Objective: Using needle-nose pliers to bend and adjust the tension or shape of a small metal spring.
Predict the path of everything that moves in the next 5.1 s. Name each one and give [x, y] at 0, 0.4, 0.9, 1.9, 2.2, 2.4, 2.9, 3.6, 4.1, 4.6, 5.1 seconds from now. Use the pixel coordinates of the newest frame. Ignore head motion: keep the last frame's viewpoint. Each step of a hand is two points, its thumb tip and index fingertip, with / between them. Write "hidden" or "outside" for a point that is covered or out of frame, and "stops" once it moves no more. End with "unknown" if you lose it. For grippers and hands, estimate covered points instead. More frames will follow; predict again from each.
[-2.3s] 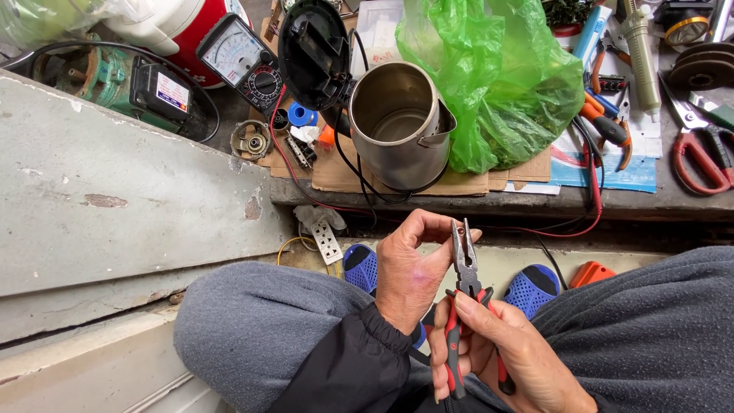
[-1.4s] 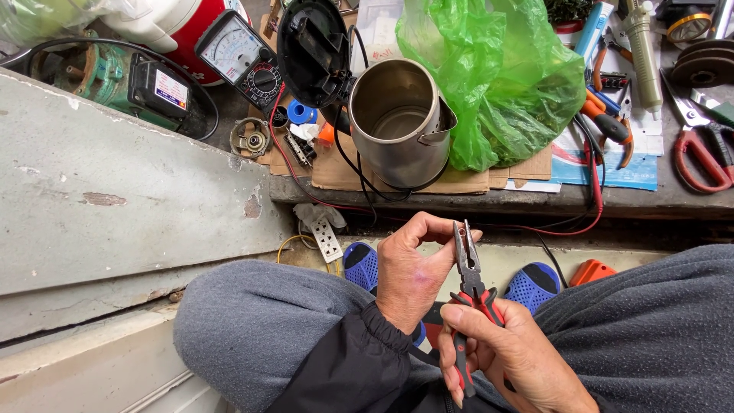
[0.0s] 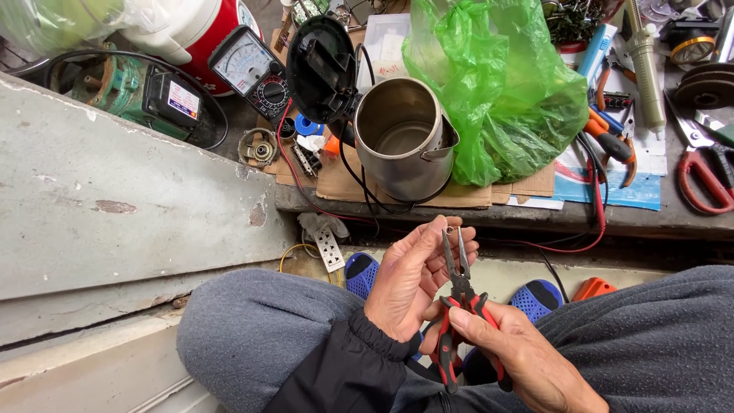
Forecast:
red and black needle-nose pliers: [463, 298] [467, 290] [467, 290] [480, 293] [482, 296] [480, 296] [468, 295] stops
small metal spring: [451, 229] [455, 233] [456, 234] [469, 237] [467, 241] [464, 240] stops
left hand: [436, 226]/[456, 223] [439, 229]/[458, 227] [441, 232]/[462, 229] [459, 255]/[468, 231] [462, 259]/[474, 234] [458, 255]/[469, 232] [456, 249]/[459, 231] [459, 249]/[458, 235] [456, 250]/[457, 234] [453, 250]/[456, 234] [458, 250]/[462, 233]
right hand: [456, 311]/[427, 324] [465, 294]/[436, 319] [459, 300]/[435, 320] [463, 308]/[463, 331] [466, 318]/[465, 342] [467, 317]/[457, 336] [458, 309]/[432, 319] [463, 309]/[436, 320] [452, 312]/[453, 347] [451, 316]/[455, 347] [455, 312]/[449, 344]

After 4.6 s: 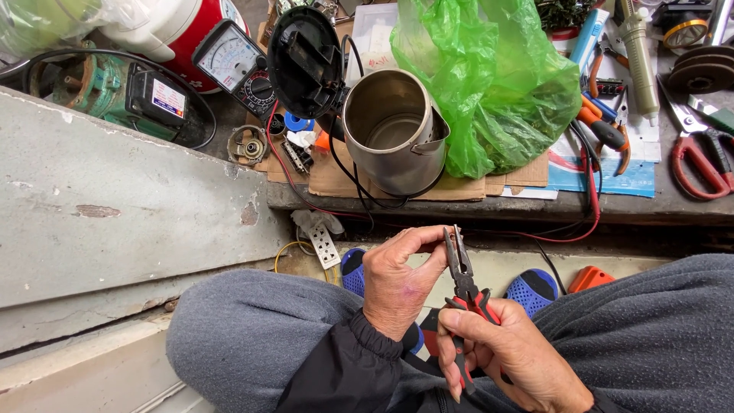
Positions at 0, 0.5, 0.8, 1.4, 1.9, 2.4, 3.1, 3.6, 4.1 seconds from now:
red and black needle-nose pliers: [468, 296] [466, 295] [468, 294] [471, 295] [470, 296] [470, 296] [464, 316] [467, 296] [466, 296]
right hand: [446, 315]/[450, 346] [449, 310]/[444, 343] [455, 309]/[444, 334] [459, 313]/[434, 331] [450, 314]/[451, 344] [451, 311]/[458, 341] [455, 341]/[430, 346] [463, 316]/[427, 318] [464, 319]/[427, 313]

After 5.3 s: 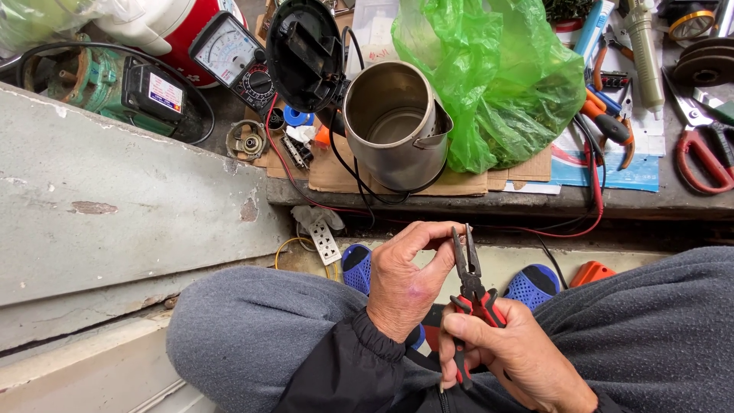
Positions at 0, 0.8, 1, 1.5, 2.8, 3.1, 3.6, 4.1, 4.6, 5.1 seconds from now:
small metal spring: [462, 239] [460, 240] [459, 240] [458, 241] [455, 238] [458, 239] [458, 240] [459, 240] [450, 230] [455, 233]
right hand: [450, 320]/[448, 336] [460, 320]/[455, 342] [465, 320]/[452, 337] [459, 322]/[461, 347] [465, 320]/[435, 335] [468, 317]/[435, 331] [469, 317]/[440, 334] [460, 324]/[464, 349] [477, 319]/[446, 321] [469, 315]/[443, 338]

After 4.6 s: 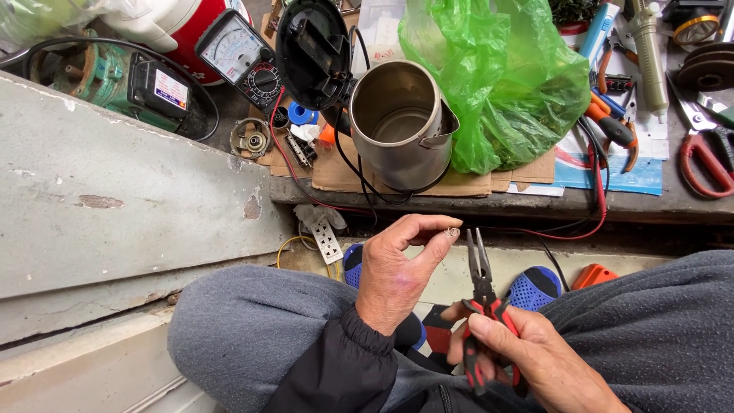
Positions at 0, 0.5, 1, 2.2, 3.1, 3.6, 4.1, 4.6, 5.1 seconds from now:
red and black needle-nose pliers: [485, 301] [476, 297] [471, 298] [477, 297] [470, 296] [475, 295] stops
right hand: [478, 319]/[447, 320] [470, 314]/[445, 337] [466, 312]/[435, 336] [461, 316]/[458, 344] [466, 315]/[432, 325] [473, 307]/[446, 334] [466, 312]/[459, 340] [481, 312]/[446, 332] [470, 312]/[454, 341]

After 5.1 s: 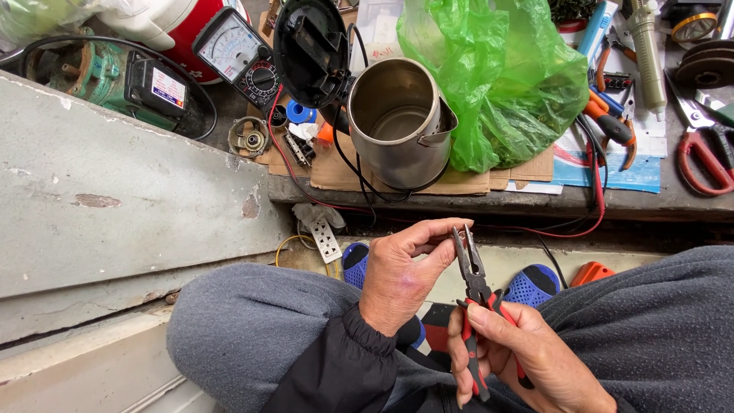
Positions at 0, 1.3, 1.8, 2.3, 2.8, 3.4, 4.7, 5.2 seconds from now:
red and black needle-nose pliers: [479, 295] [501, 295] [502, 292] [527, 277] [512, 283] [461, 277] stops
small metal spring: [461, 233] [459, 233] [453, 230] [454, 220] [452, 217] [439, 212] stops
left hand: [456, 249]/[467, 224] [466, 245]/[467, 228] [464, 247]/[458, 226] [450, 236]/[460, 218] [443, 232]/[446, 216] [425, 222]/[442, 200] stops
right hand: [471, 310]/[455, 339] [493, 305]/[466, 325] [490, 306]/[475, 324] [512, 294]/[502, 320] [505, 302]/[498, 339] [458, 293]/[433, 320] [450, 280]/[435, 310] [451, 287]/[443, 314]

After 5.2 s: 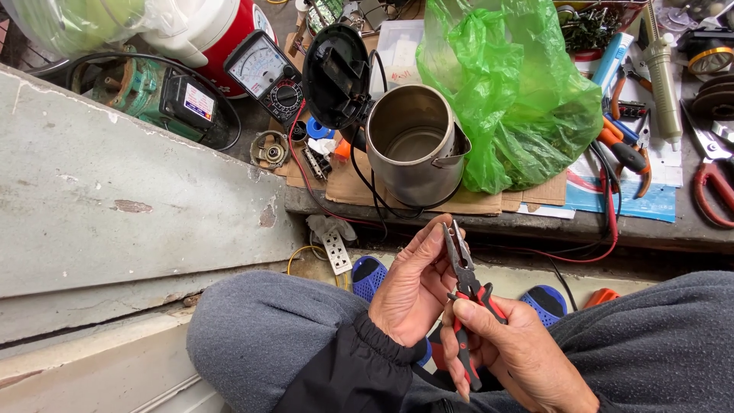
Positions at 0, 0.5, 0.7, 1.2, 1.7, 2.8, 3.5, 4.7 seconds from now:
red and black needle-nose pliers: [469, 290] [470, 293] [470, 293] [470, 295] [472, 293] [503, 286] [475, 295] [386, 314]
small metal spring: [451, 231] [450, 232] [449, 232] [449, 234] [451, 233] [431, 233] [408, 239] [295, 293]
left hand: [438, 237]/[448, 220] [436, 236]/[448, 222] [435, 235]/[448, 223] [433, 233]/[449, 223] [435, 233]/[451, 223] [417, 240]/[420, 231] [390, 245]/[399, 233] [286, 308]/[290, 280]
right hand: [460, 303]/[452, 329] [461, 304]/[454, 329] [461, 305]/[455, 330] [463, 307]/[458, 338] [464, 305]/[457, 333] [497, 288]/[473, 301] [466, 296]/[447, 316] [387, 336]/[391, 348]

